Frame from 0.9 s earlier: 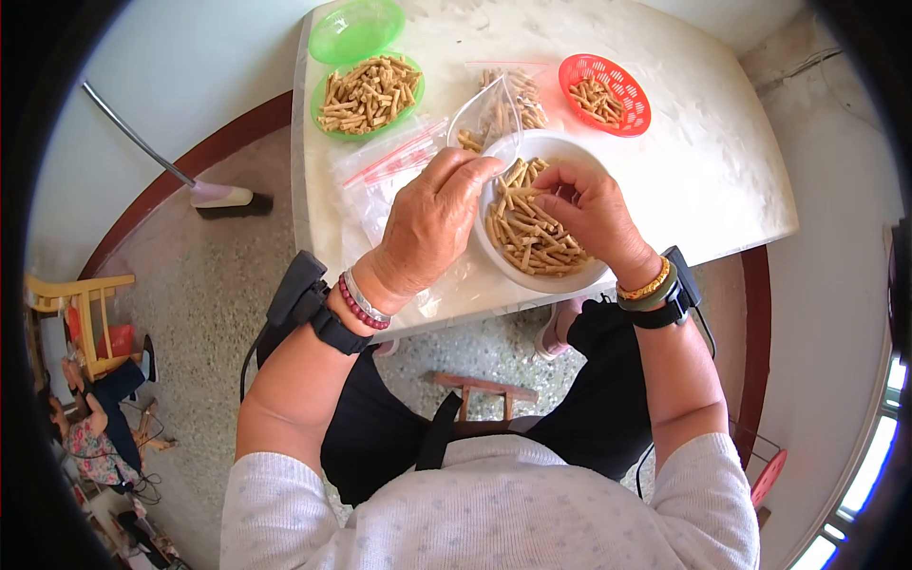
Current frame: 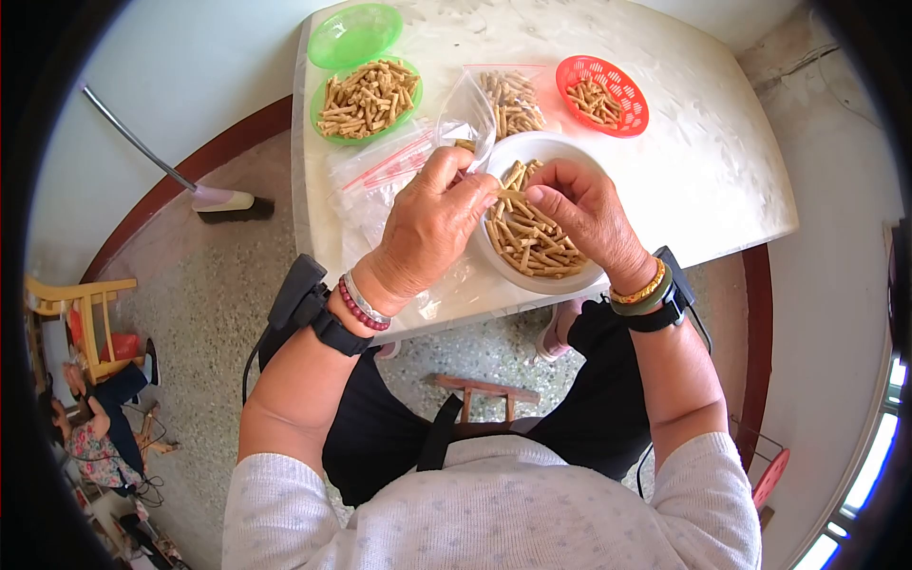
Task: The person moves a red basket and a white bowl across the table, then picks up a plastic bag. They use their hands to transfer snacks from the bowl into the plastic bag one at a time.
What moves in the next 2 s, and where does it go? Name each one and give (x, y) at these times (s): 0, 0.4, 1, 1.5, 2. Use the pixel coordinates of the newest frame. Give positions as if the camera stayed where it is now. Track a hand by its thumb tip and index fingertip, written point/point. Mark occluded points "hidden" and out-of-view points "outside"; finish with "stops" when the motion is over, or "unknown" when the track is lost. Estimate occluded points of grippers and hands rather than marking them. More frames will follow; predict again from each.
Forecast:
clear zip bag with a few snacks: (466, 125) (473, 138) (479, 149) (459, 115) (465, 154)
tan snack stick: (514, 194) (558, 136) hidden hidden hidden
left hand: (490, 197)/(494, 182) (485, 208)/(492, 194) (476, 213)/(500, 195) (411, 125)/(436, 114) (424, 176)/(440, 179)
right hand: (522, 198)/(525, 191) (568, 147)/(573, 146) (507, 119)/(533, 90) (507, 74)/(508, 80) (503, 134)/(514, 141)

